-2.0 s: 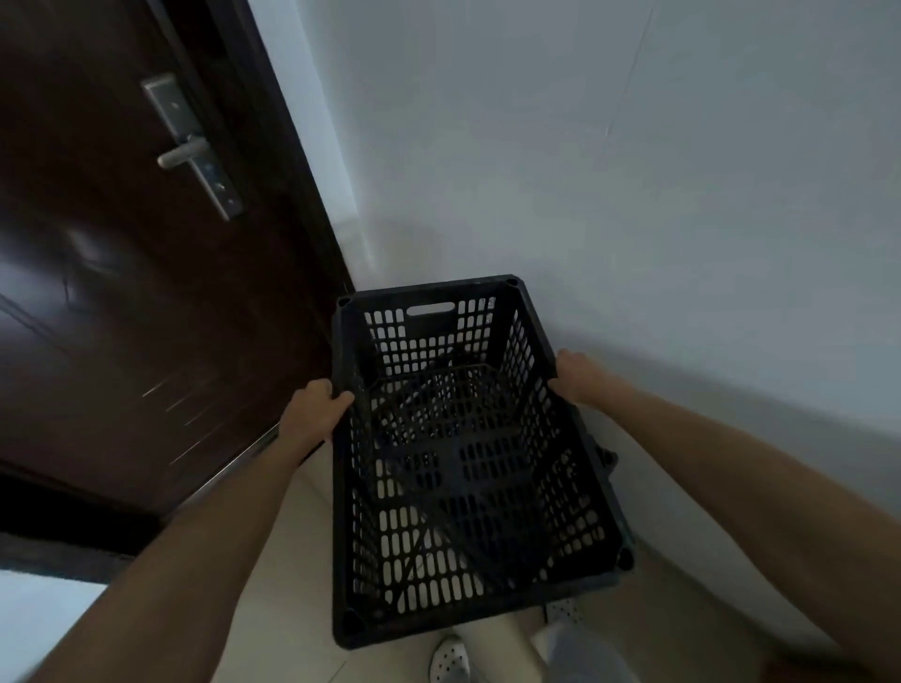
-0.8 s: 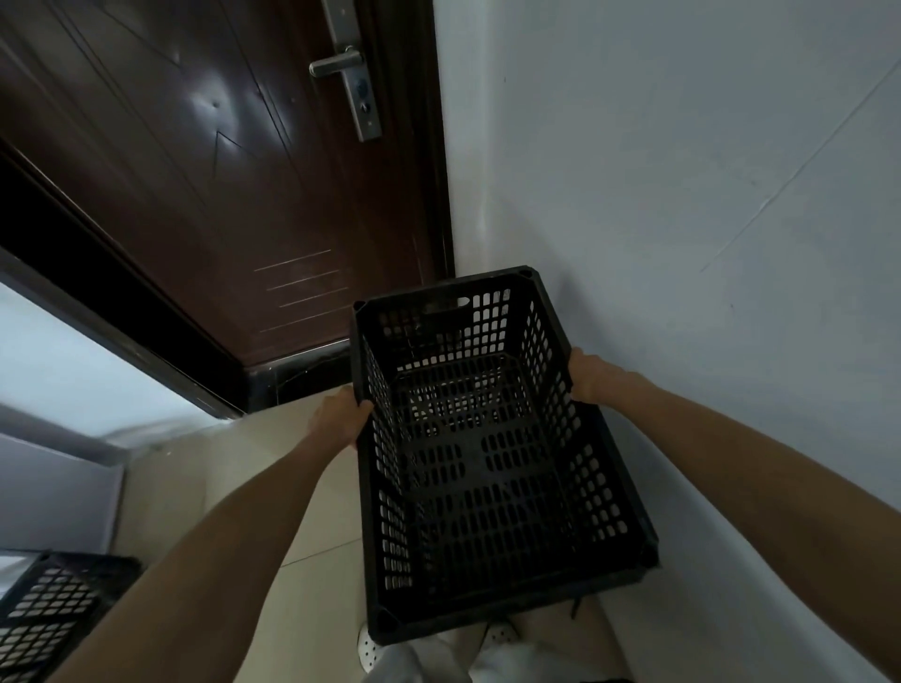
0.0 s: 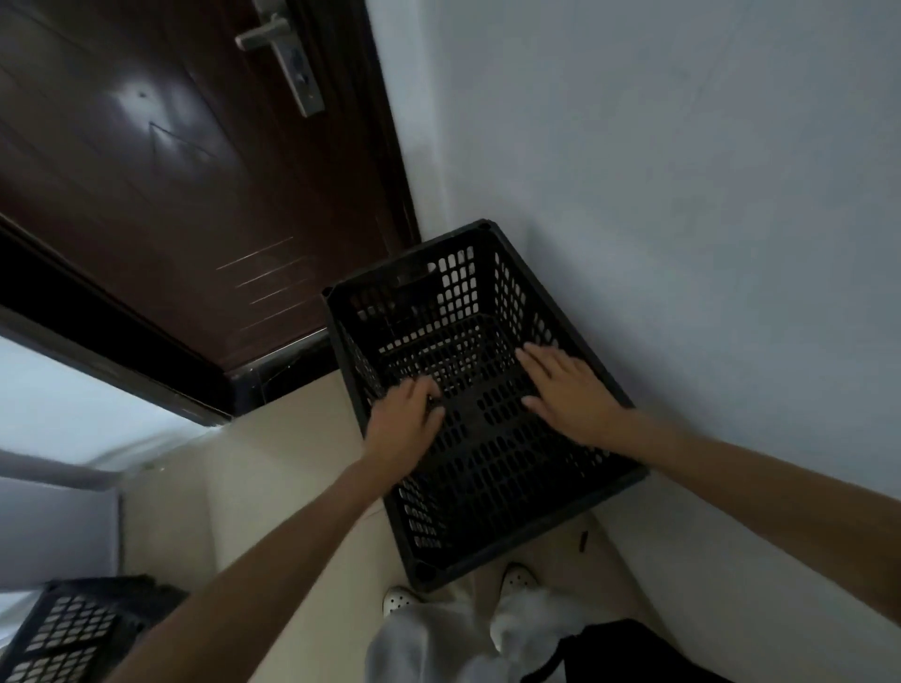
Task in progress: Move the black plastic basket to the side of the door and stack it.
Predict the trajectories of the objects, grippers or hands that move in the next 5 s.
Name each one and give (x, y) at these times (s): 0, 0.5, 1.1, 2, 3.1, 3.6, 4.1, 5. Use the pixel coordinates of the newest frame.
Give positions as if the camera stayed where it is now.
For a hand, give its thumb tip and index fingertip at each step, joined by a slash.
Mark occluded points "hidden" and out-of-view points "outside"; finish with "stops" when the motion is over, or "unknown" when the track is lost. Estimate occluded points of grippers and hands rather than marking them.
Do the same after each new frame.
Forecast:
left hand: (440, 407)/(433, 396) (535, 499)/(531, 482) (450, 443)/(458, 435) (391, 366)/(406, 353) (386, 273)/(401, 268) (421, 264)/(430, 239) (418, 274)/(421, 267) (411, 274)/(418, 247)
right hand: (525, 396)/(526, 350) (534, 477)/(522, 454) (457, 446)/(444, 414) (358, 399)/(388, 381) (381, 307)/(389, 303) (421, 220)/(434, 212) (426, 225)/(431, 236) (425, 229)/(427, 224)

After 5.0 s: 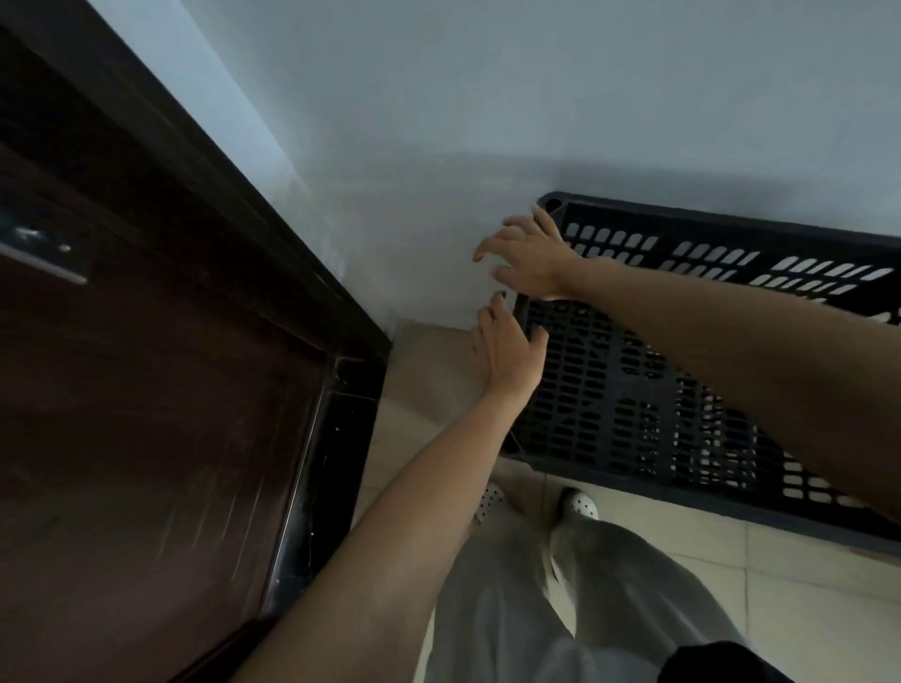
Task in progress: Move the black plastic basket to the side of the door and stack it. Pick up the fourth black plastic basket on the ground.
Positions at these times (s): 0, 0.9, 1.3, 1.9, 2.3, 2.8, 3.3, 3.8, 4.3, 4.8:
left hand: (540, 327)/(498, 293) (499, 675)/(457, 640) outside outside outside outside outside outside outside outside
right hand: (496, 266)/(476, 259) (504, 590)/(480, 564) outside outside outside outside outside outside outside outside

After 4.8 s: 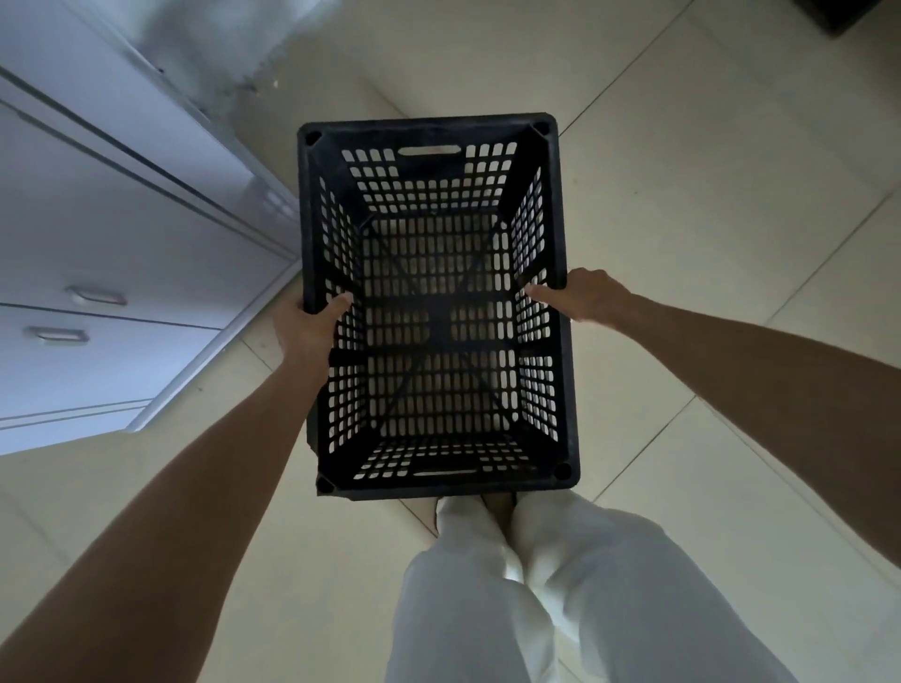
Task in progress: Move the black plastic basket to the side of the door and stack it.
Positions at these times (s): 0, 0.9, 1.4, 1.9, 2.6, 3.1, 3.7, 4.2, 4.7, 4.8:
black plastic basket: (439, 310) (857, 260) hidden hidden hidden hidden hidden hidden hidden hidden

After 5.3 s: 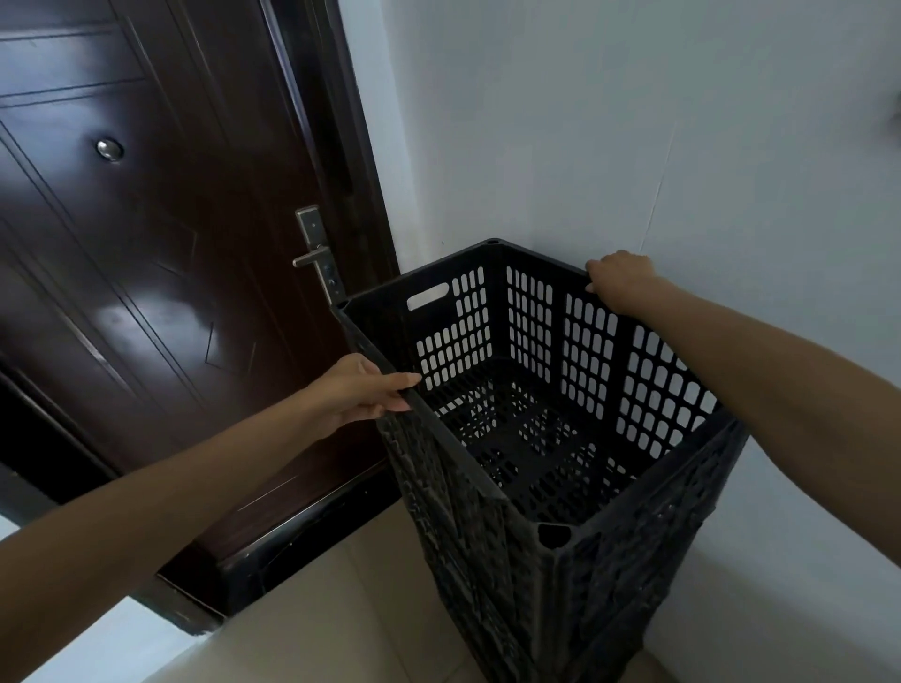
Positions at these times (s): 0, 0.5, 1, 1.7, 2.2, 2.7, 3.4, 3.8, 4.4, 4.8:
black plastic basket: (542, 430) (530, 412) stops
left hand: (421, 384)/(402, 398) (470, 392)/(440, 386) (527, 428)/(529, 449) (506, 411)/(511, 421) (364, 306)/(371, 287) (421, 291)/(420, 249) (457, 287)/(454, 238) (484, 260)/(508, 217) (594, 323)/(630, 282) (590, 325)/(630, 280)
right hand: (588, 284)/(602, 275) (529, 325)/(537, 289) (548, 463)/(569, 434) (542, 456)/(562, 425) (360, 342)/(375, 297) (425, 296)/(428, 248) (459, 288)/(459, 243) (536, 266)/(537, 243) (611, 320)/(642, 291) (622, 328)/(640, 288)

